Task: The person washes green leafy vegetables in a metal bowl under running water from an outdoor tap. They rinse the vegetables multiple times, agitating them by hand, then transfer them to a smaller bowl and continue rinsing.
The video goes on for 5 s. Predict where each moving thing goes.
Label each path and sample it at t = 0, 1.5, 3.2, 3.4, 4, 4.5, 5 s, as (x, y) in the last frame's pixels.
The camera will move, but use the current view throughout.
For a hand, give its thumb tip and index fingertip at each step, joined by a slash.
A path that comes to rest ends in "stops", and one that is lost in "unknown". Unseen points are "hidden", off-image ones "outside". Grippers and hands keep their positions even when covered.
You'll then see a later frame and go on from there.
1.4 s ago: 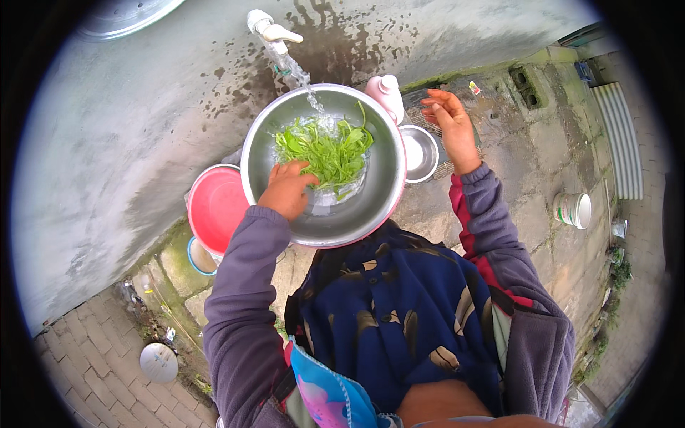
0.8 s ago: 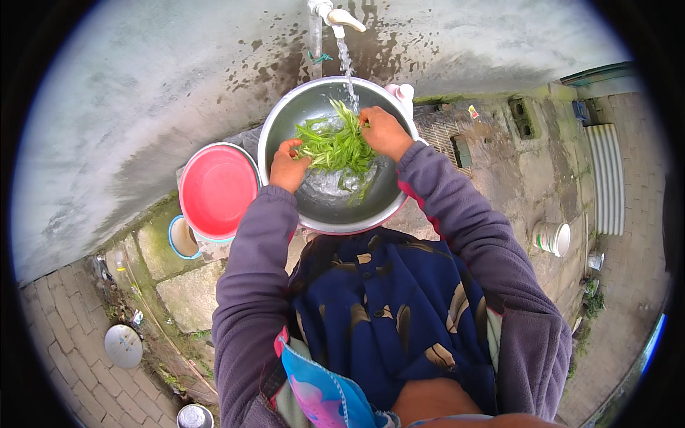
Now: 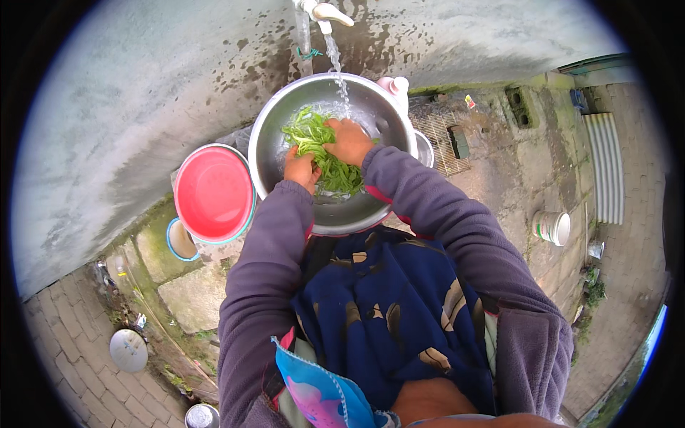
bunch of green leafy vegetables: (324, 153) (332, 168) (331, 157) stops
left hand: (310, 145)/(298, 143) (340, 161)/(339, 155) (304, 173)/(298, 144) (312, 177)/(309, 149) (319, 178)/(307, 166) (321, 167)/(310, 161) (307, 163)/(300, 161)
right hand: (333, 141)/(332, 124) (367, 160)/(364, 148) (354, 129)/(339, 107) (347, 141)/(328, 129) (356, 129)/(352, 123) (368, 133)/(357, 121) (356, 124)/(354, 121)

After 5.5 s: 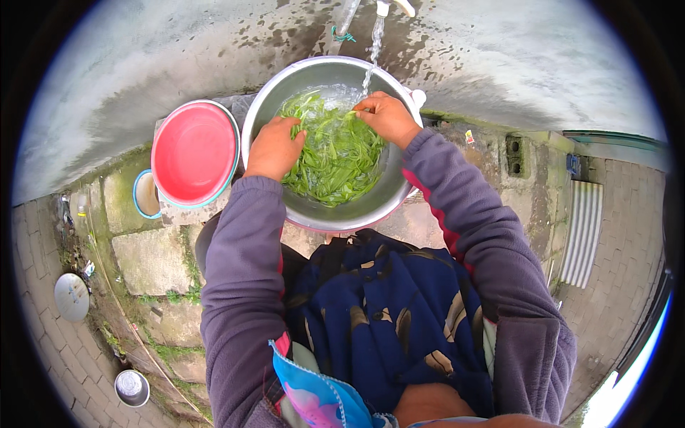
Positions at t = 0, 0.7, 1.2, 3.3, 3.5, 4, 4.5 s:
left hand: (303, 132)/(297, 122) (308, 147)/(288, 117) (320, 139)/(317, 115) (334, 130)/(333, 110) (302, 128)/(295, 114) (312, 132)/(308, 121) (341, 120)/(343, 119)
right hand: (358, 114)/(357, 110) (360, 127)/(365, 115) (356, 121)/(356, 116) (475, 168)/(481, 162) (483, 157)/(486, 148) (352, 112)/(347, 109) (358, 103)/(358, 93)

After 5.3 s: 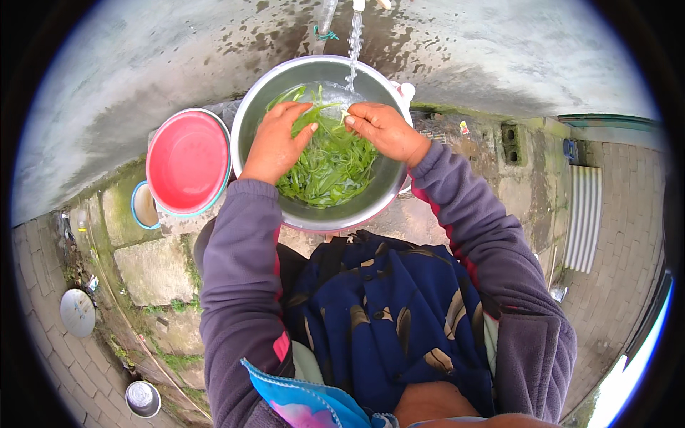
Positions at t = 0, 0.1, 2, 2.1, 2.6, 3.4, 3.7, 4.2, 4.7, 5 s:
bunch of green leafy vegetables: (326, 156) (326, 156) (316, 147) (315, 149) (318, 147) (319, 131) (321, 146) (322, 143) (318, 143) (315, 140)
white plastic tap handle: (383, 2) (383, 2) (383, 2) outside outside (376, 4) stops
left hand: (305, 121)/(302, 110) (312, 122)/(308, 110) (270, 115)/(274, 103) (270, 114)/(274, 105) (282, 126)/(265, 110) (291, 136)/(279, 121) (288, 156)/(284, 126) (294, 148)/(300, 115) (298, 133)/(297, 118) (300, 134)/(288, 108)
right hand: (351, 118)/(353, 125) (346, 125)/(349, 126) (379, 64)/(380, 51) (384, 2)/outside (368, 18)/outside (347, 107)/(345, 89) (341, 118)/(343, 102) (356, 113)/(355, 102) (351, 123)/(346, 109) (346, 121)/(332, 104)

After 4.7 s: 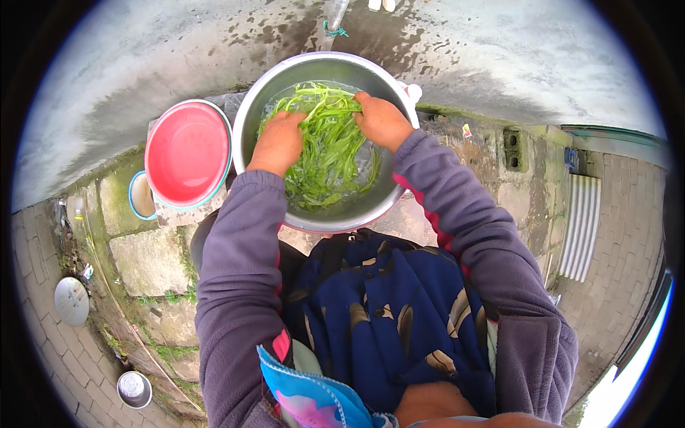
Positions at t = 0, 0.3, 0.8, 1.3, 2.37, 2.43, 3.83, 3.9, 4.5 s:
bunch of green leafy vegetables: (321, 141) (318, 138) (319, 135) (314, 151) (324, 142) (324, 143) (329, 130) (329, 130) (319, 139)
left hand: (301, 130)/(302, 115) (304, 131)/(293, 104) (320, 149)/(301, 115) (307, 150)/(282, 109) (330, 145)/(328, 139) (325, 140)/(325, 136) (349, 137)/(350, 147) (349, 137)/(353, 147) (318, 166)/(305, 166)
right hand: (356, 122)/(351, 108) (351, 120)/(338, 102) (341, 147)/(341, 134) (327, 139)/(317, 118) (346, 131)/(343, 126) (349, 136)/(350, 132) (339, 115)/(342, 106) (338, 116)/(341, 107) (355, 117)/(348, 109)

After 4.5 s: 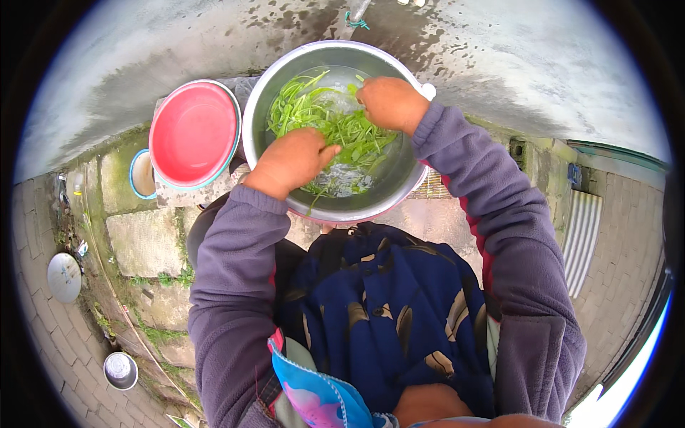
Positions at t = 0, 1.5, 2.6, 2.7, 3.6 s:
bunch of green leafy vegetables: (331, 127) (340, 153) (345, 124) (345, 124) (336, 129)
left hand: (328, 154)/(314, 153) (339, 142)/(345, 138) (293, 107)/(292, 95) (295, 106)/(296, 94) (338, 108)/(328, 124)
right hand: (369, 109)/(363, 101) (350, 125)/(351, 122) (330, 186)/(323, 182) (329, 194)/(326, 188) (343, 131)/(343, 129)

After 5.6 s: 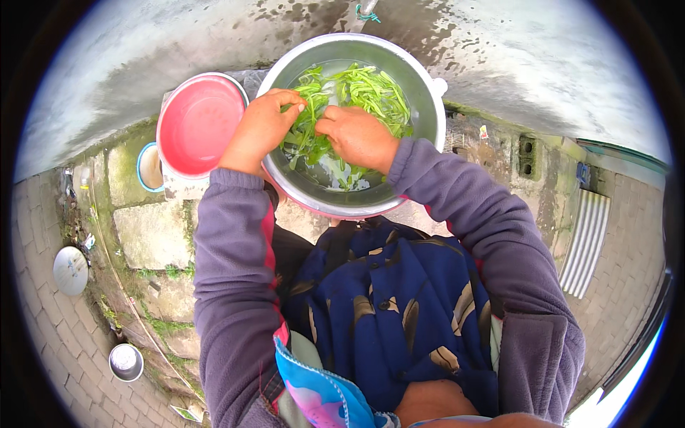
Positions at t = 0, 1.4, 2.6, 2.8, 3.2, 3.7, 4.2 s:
bunch of green leafy vegetables: (345, 113) (355, 124) (345, 127) (343, 126) (350, 127) stops
left hand: (297, 110)/(303, 95) (305, 100)/(311, 88) (327, 127)/(324, 101) (320, 119)/(318, 100) (335, 97)/(333, 95) (357, 102)/(351, 108) (359, 91)/(349, 96)
right hand: (329, 142)/(326, 137) (511, 130)/(515, 132) (361, 112)/(359, 105) (355, 120)/(352, 120) (366, 107)/(366, 101) (367, 112)/(365, 96) (366, 118)/(361, 103)

